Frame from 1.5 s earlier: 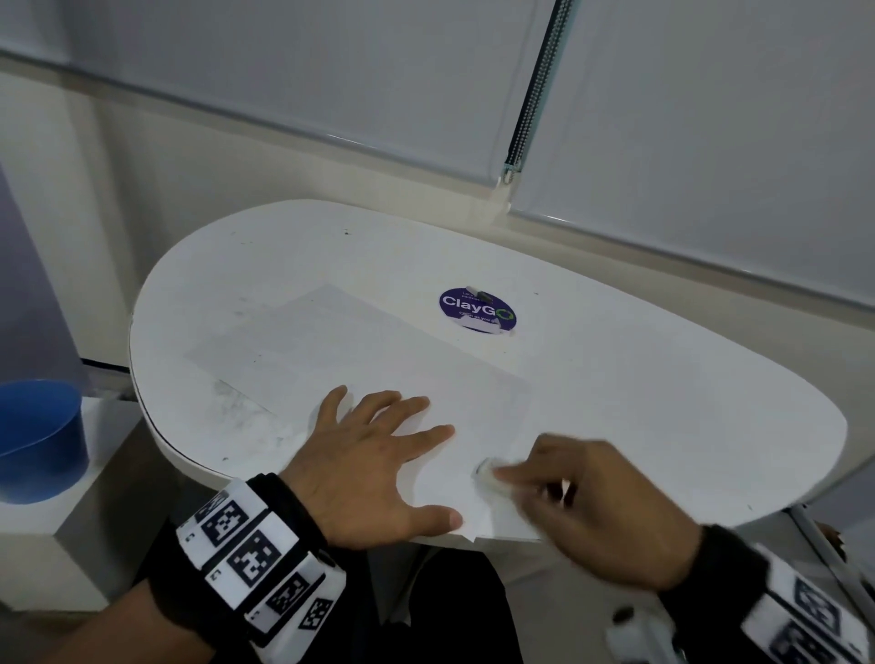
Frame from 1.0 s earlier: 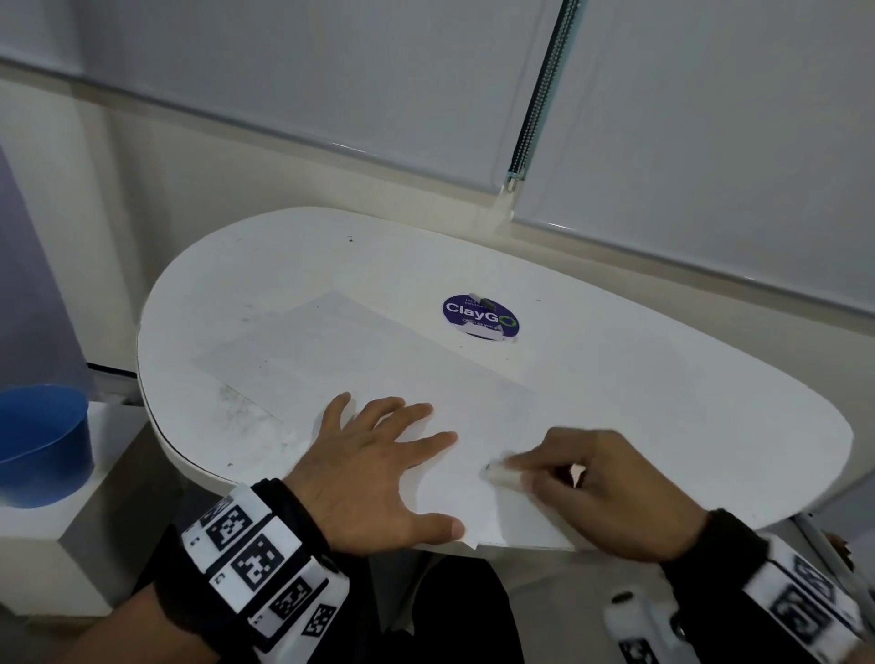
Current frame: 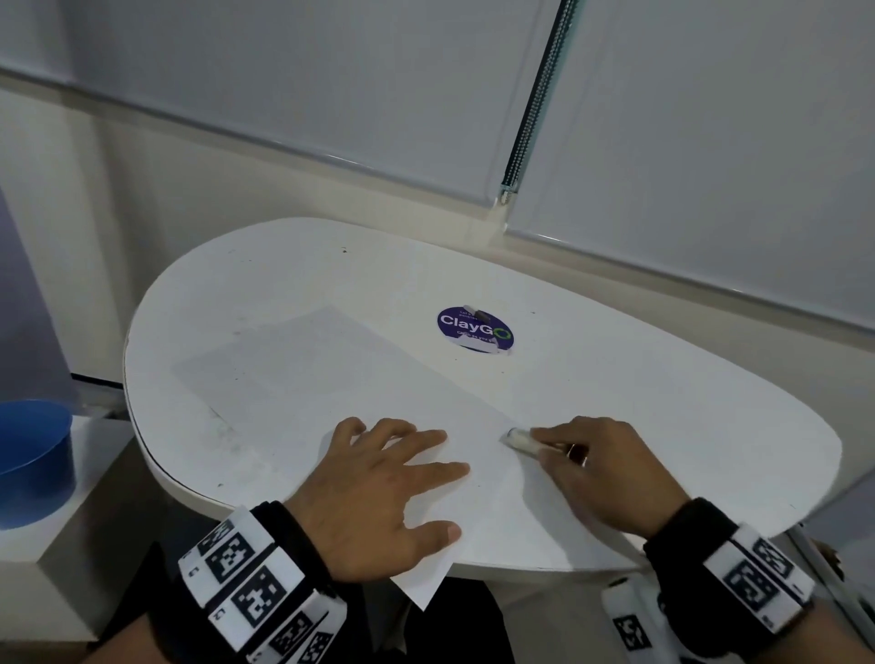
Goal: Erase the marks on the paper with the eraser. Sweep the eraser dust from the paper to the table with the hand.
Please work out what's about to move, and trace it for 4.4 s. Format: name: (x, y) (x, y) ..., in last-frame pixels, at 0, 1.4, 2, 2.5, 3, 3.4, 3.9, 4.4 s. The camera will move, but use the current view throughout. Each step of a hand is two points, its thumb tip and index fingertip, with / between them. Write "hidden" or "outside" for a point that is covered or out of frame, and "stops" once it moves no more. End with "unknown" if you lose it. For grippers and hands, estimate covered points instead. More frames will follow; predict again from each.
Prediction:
white eraser: (524, 441) (502, 449) (492, 458) (525, 426) (464, 422) (556, 411) (567, 418) (567, 418)
white sheet of paper: (349, 413) (341, 413) (341, 413) (339, 413) (337, 413) (335, 409) (366, 404) (356, 411)
left hand: (456, 527)/(474, 458) (459, 528)/(470, 449) (460, 525)/(469, 449) (458, 525)/(469, 449) (459, 525)/(469, 452) (467, 510)/(468, 452) (462, 518)/(455, 493) (484, 524)/(471, 478)
right hand: (538, 449)/(525, 437) (518, 451)/(507, 448) (504, 459)/(488, 451) (525, 421)/(519, 425) (466, 416)/(463, 421) (547, 404)/(558, 398) (478, 564)/(467, 506) (500, 517)/(481, 481)

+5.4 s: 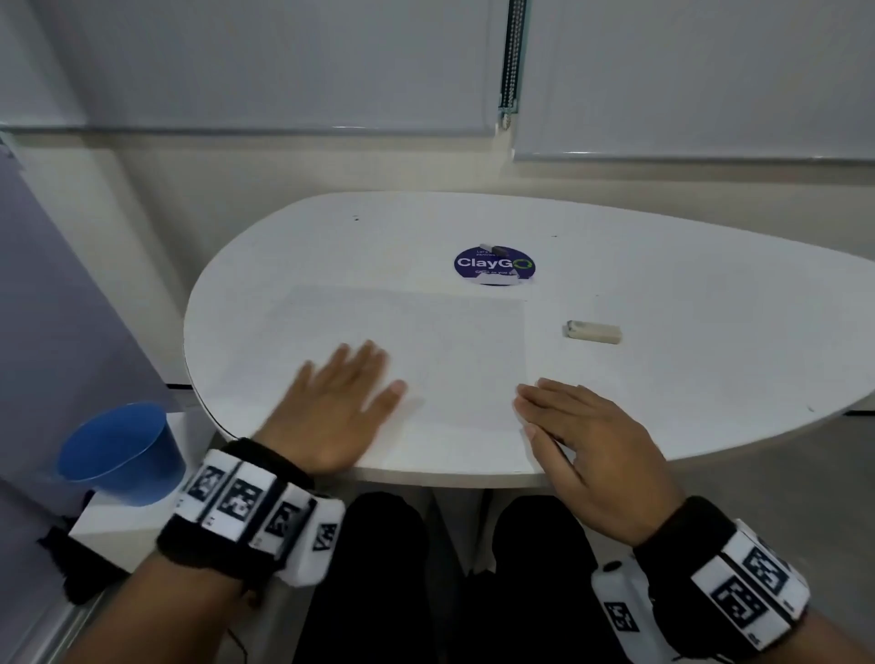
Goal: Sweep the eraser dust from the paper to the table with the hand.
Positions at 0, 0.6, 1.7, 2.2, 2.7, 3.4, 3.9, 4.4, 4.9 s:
white sheet of paper: (386, 355) (382, 356) (386, 353) (403, 340) (413, 344) (396, 338) (393, 346) (389, 356) (397, 357)
left hand: (397, 392)/(384, 351) (411, 395)/(403, 353) (506, 482)/(488, 399) (479, 456)/(451, 386) (378, 430)/(370, 375) (329, 374)/(321, 328) (520, 356)/(499, 372) (564, 387)/(543, 361) (571, 384)/(539, 367)
right hand: (535, 429)/(514, 406) (533, 431)/(511, 406) (531, 432)/(513, 408) (496, 450)/(488, 420) (438, 461)/(450, 416) (503, 430)/(507, 413) (511, 426)/(503, 434) (539, 426)/(524, 426) (542, 426)/(527, 430)

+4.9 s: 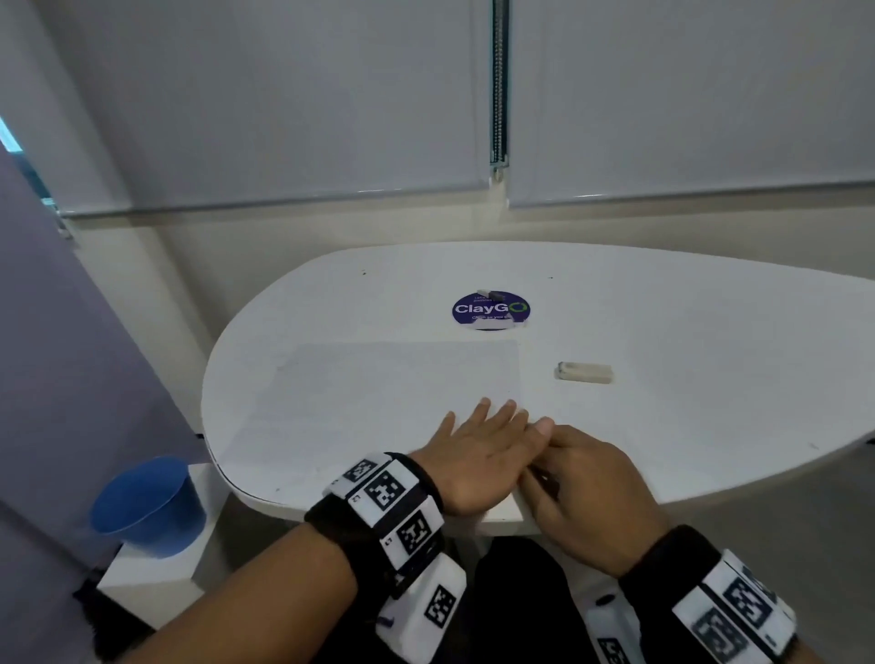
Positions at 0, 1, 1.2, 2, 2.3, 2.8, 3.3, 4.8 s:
left hand: (549, 429)/(528, 411) (426, 407)/(386, 381) (574, 430)/(536, 405) (557, 405)/(532, 398) (474, 385)/(434, 380) (447, 396)/(402, 372) (528, 403)/(504, 380) (450, 399)/(423, 367)

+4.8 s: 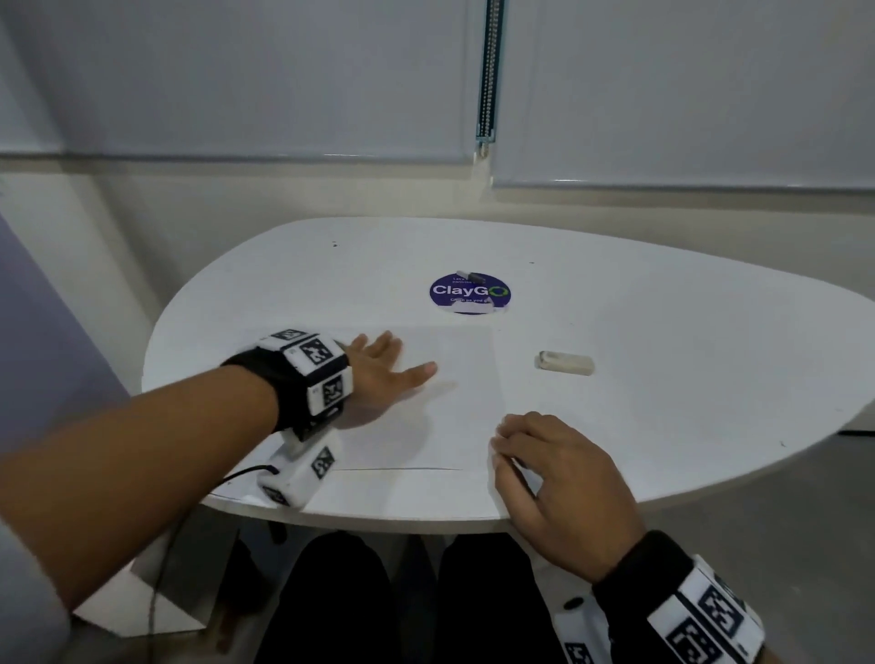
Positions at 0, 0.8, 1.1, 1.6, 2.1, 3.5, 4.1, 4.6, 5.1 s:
left hand: (426, 386)/(397, 350) (452, 359)/(401, 325) (543, 361)/(500, 343) (538, 358)/(499, 340) (482, 342)/(459, 318) (526, 423)/(496, 388) (507, 370)/(468, 348) (439, 349)/(407, 317) (326, 360)/(324, 328)
right hand: (500, 459)/(489, 459) (500, 463)/(490, 461) (498, 461)/(490, 467) (499, 459)/(492, 472) (501, 461)/(493, 474) (503, 462)/(495, 476) (499, 463)/(489, 467) stops

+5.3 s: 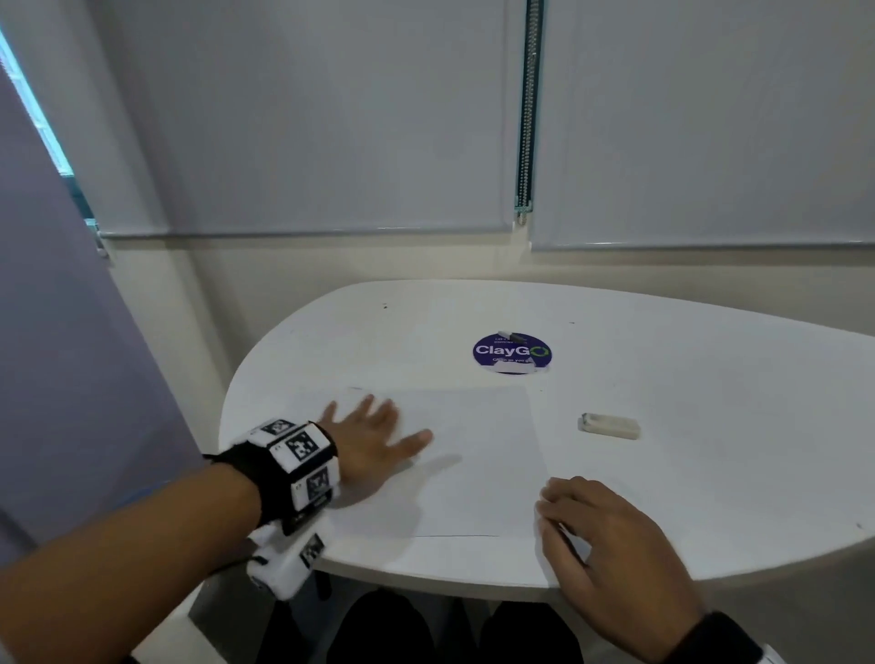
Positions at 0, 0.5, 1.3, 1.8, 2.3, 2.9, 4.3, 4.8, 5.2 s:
white sheet of paper: (405, 457) (404, 459) (403, 460) (458, 487) (460, 489) (459, 488) (444, 481) stops
left hand: (433, 445)/(401, 413) (418, 432)/(398, 408) (372, 449)/(359, 419) (509, 515)/(486, 461) (435, 470)/(405, 426) (461, 567)/(449, 489) (368, 572)/(373, 475) (341, 530)/(345, 449) (313, 543)/(328, 458)
right hand: (546, 533)/(535, 536) (544, 537)/(533, 530) (544, 534)/(532, 527) (520, 556)/(511, 551) (526, 555)/(516, 549) (524, 554)/(512, 549) (498, 552)/(478, 506) stops

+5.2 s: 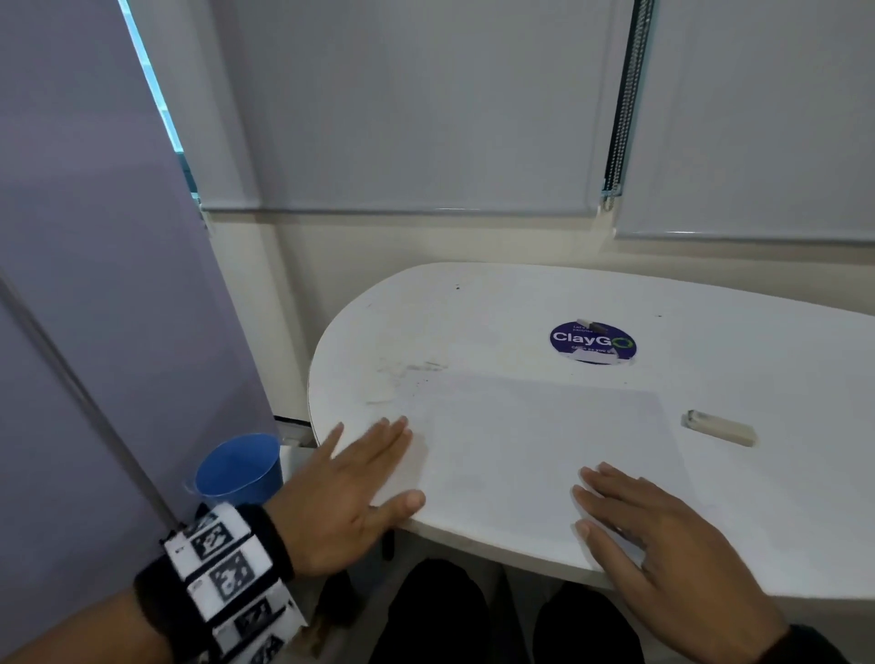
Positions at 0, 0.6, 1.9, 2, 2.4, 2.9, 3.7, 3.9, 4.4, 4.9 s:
white sheet of paper: (533, 459) (529, 458) (532, 454) (532, 455) (531, 453) (532, 453) (549, 475) stops
left hand: (414, 500)/(416, 425) (545, 583)/(535, 491) (499, 524)/(499, 455) (438, 468)/(432, 415) (473, 522)/(467, 451) (537, 488)/(518, 437) (440, 426)/(416, 391) (471, 414)/(437, 383) (413, 419)/(401, 386) (406, 425)/(412, 394)
right hand: (588, 534)/(565, 494) (587, 533)/(566, 495) (612, 528)/(573, 494) (613, 527)/(572, 494) (611, 527)/(574, 498) (609, 525)/(573, 500) (586, 537)/(546, 501) (587, 539)/(547, 504) (598, 541)/(550, 498) (584, 537)/(549, 498)

